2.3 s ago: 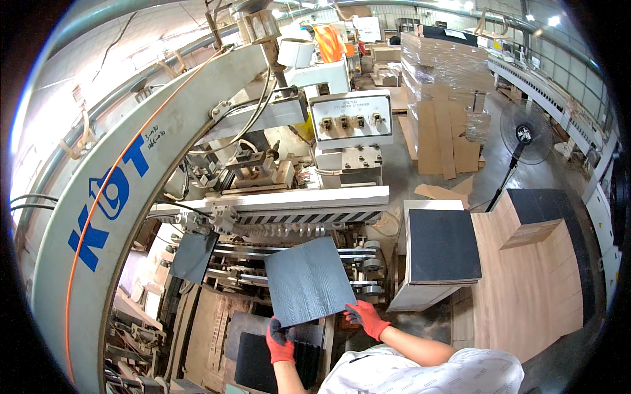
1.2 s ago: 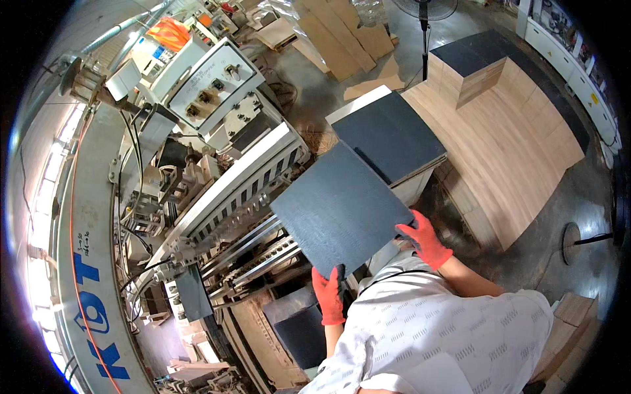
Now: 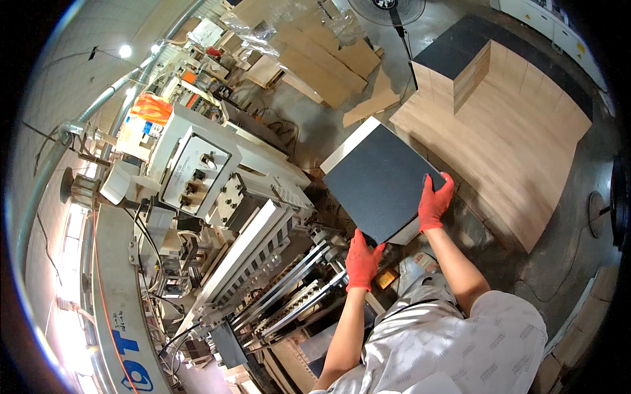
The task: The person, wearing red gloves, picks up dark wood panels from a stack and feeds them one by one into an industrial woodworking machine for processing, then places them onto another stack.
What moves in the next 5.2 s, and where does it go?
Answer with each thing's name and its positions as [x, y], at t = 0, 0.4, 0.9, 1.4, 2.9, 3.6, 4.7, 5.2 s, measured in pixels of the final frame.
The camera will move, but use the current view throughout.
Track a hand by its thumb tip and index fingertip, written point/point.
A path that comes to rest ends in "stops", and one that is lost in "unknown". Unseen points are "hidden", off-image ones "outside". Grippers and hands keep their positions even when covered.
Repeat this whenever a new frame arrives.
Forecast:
dark wood panel: [330, 375] [330, 375] [330, 375] [330, 375] [368, 356] [293, 318] [276, 308] [280, 306]
left hand: [383, 245]/[363, 231] [382, 245]/[363, 232] [364, 308]/[357, 297] [352, 345]/[350, 340] [385, 363]/[385, 357] [312, 339]/[311, 338] [286, 330]/[285, 319] [290, 330]/[290, 318]
right hand: [428, 177]/[444, 172] [428, 177]/[444, 175] [400, 211]/[418, 194] [327, 306]/[309, 297] [321, 294]/[322, 284] [324, 294]/[324, 283] [324, 300]/[325, 290] [321, 298]/[325, 291]

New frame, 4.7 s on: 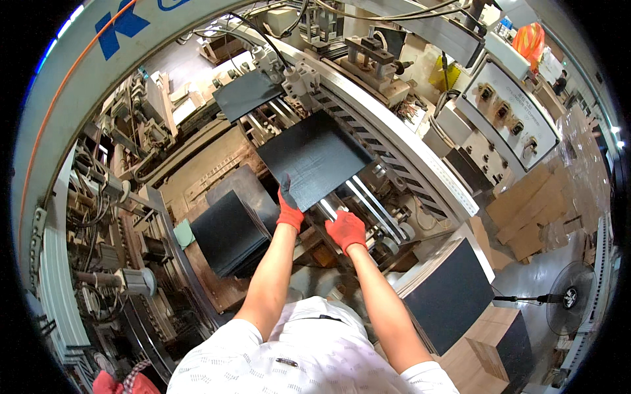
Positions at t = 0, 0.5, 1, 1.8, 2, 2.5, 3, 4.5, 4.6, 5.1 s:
dark wood panel: [314, 160] [314, 160] [310, 157] [311, 158] [312, 158] [312, 159] [312, 163] [437, 310] [445, 307] [451, 296]
left hand: [287, 175]/[299, 170] [283, 175]/[297, 172] [279, 170]/[291, 166] [300, 183]/[305, 189] [304, 184]/[309, 192] [304, 186]/[316, 189] [305, 191]/[313, 198] [375, 312]/[396, 288] [379, 307]/[400, 282] [395, 296]/[400, 286]
right hand: [329, 221]/[338, 219] [331, 218]/[336, 219] [323, 216]/[331, 216] [330, 217]/[341, 215] [333, 218]/[344, 215] [337, 217]/[347, 216] [335, 215]/[345, 208] [423, 361]/[431, 362] [430, 358]/[438, 357] [446, 344]/[449, 339]

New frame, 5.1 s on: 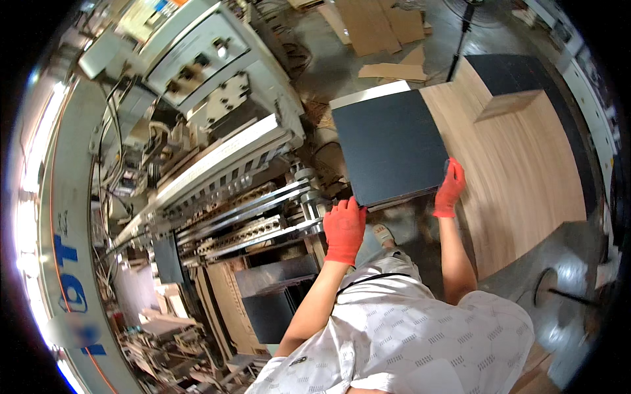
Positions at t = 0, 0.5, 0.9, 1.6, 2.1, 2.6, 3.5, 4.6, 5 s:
dark wood panel: [269, 316] [269, 316] [269, 316] [269, 316] [268, 314] [290, 324] [270, 313] [222, 232] [224, 229]
left hand: [364, 210]/[355, 202] [363, 210]/[356, 204] [323, 254]/[323, 245] [311, 316]/[315, 325] [309, 308]/[313, 313] [340, 317]/[339, 316] [297, 328]/[302, 323] [235, 254]/[238, 250] [231, 261]/[233, 250]
right hand: [451, 164]/[449, 157] [456, 162]/[453, 152] [353, 192]/[351, 183] [297, 217]/[298, 208] [297, 216]/[297, 206] [291, 224]/[293, 215] [289, 237]/[289, 222] [283, 238]/[284, 230] [278, 238]/[281, 235]

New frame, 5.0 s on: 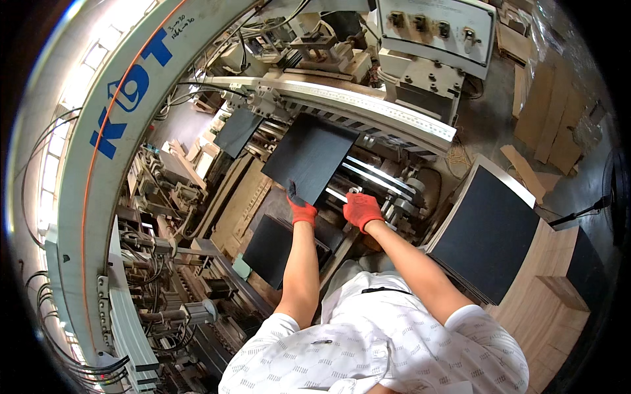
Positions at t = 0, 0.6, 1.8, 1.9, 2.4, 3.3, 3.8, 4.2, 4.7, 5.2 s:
dark wood panel: [309, 158] [300, 165] [311, 160] [309, 161] [312, 159] [345, 212] [401, 226] [450, 270] [483, 236] [482, 229]
left hand: [286, 184]/[296, 178] [284, 185]/[295, 177] [304, 183]/[318, 189] [302, 185]/[315, 191] [305, 187]/[311, 191] [298, 221]/[307, 215] [345, 246]/[358, 231] [401, 270]/[418, 253] [386, 248]/[399, 227] [359, 233]/[363, 199]
right hand: [342, 206]/[346, 206] [341, 207]/[344, 206] [348, 207]/[356, 201] [346, 207]/[354, 201] [333, 205]/[339, 206] [369, 260]/[372, 259] [419, 287]/[429, 287] [439, 312]/[458, 323] [488, 281]/[489, 305] [488, 266]/[489, 298]

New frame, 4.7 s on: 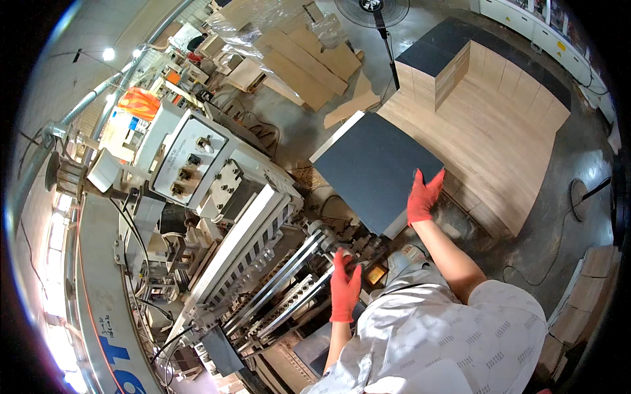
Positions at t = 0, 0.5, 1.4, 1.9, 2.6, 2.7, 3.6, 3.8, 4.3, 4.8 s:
dark wood panel: [327, 376] [327, 376] [327, 376] [327, 376] [343, 373] [340, 373] [351, 350] [340, 359] [279, 342] [263, 314]
left hand: [359, 267]/[344, 251] [346, 286]/[316, 273] [351, 283]/[329, 270] [348, 279]/[326, 271] [367, 348]/[376, 366] [365, 343]/[374, 361] [382, 344]/[384, 340] [368, 352]/[371, 349] [313, 340]/[311, 338] [291, 318]/[297, 318]
right hand: [419, 171]/[444, 170] [405, 170]/[436, 170] [322, 288]/[314, 279] [325, 279]/[310, 266] [328, 277]/[318, 269] [328, 277]/[318, 268] [327, 279]/[320, 270] [329, 278]/[321, 268] [330, 281]/[321, 269] [331, 285]/[321, 273]

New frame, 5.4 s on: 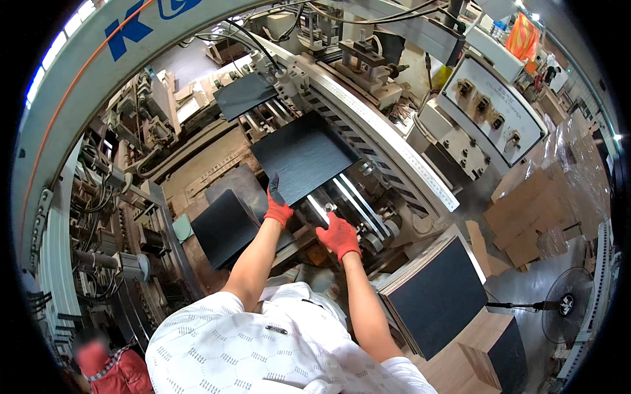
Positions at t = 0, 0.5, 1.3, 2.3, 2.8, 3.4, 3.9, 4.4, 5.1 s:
left hand: [277, 173]/[288, 171] [270, 171]/[283, 165] [278, 170]/[291, 166] [301, 179]/[313, 178] [300, 181]/[314, 179] [298, 174]/[314, 172] [280, 176]/[296, 175] [285, 189]/[277, 169] [292, 186]/[279, 165]
right hand: [320, 227]/[330, 217] [317, 220]/[320, 215] [326, 220]/[329, 214] [335, 224]/[342, 224] [336, 226]/[346, 226] [338, 221]/[347, 219] [325, 223]/[335, 221] [317, 215]/[328, 210] [319, 215]/[330, 212]

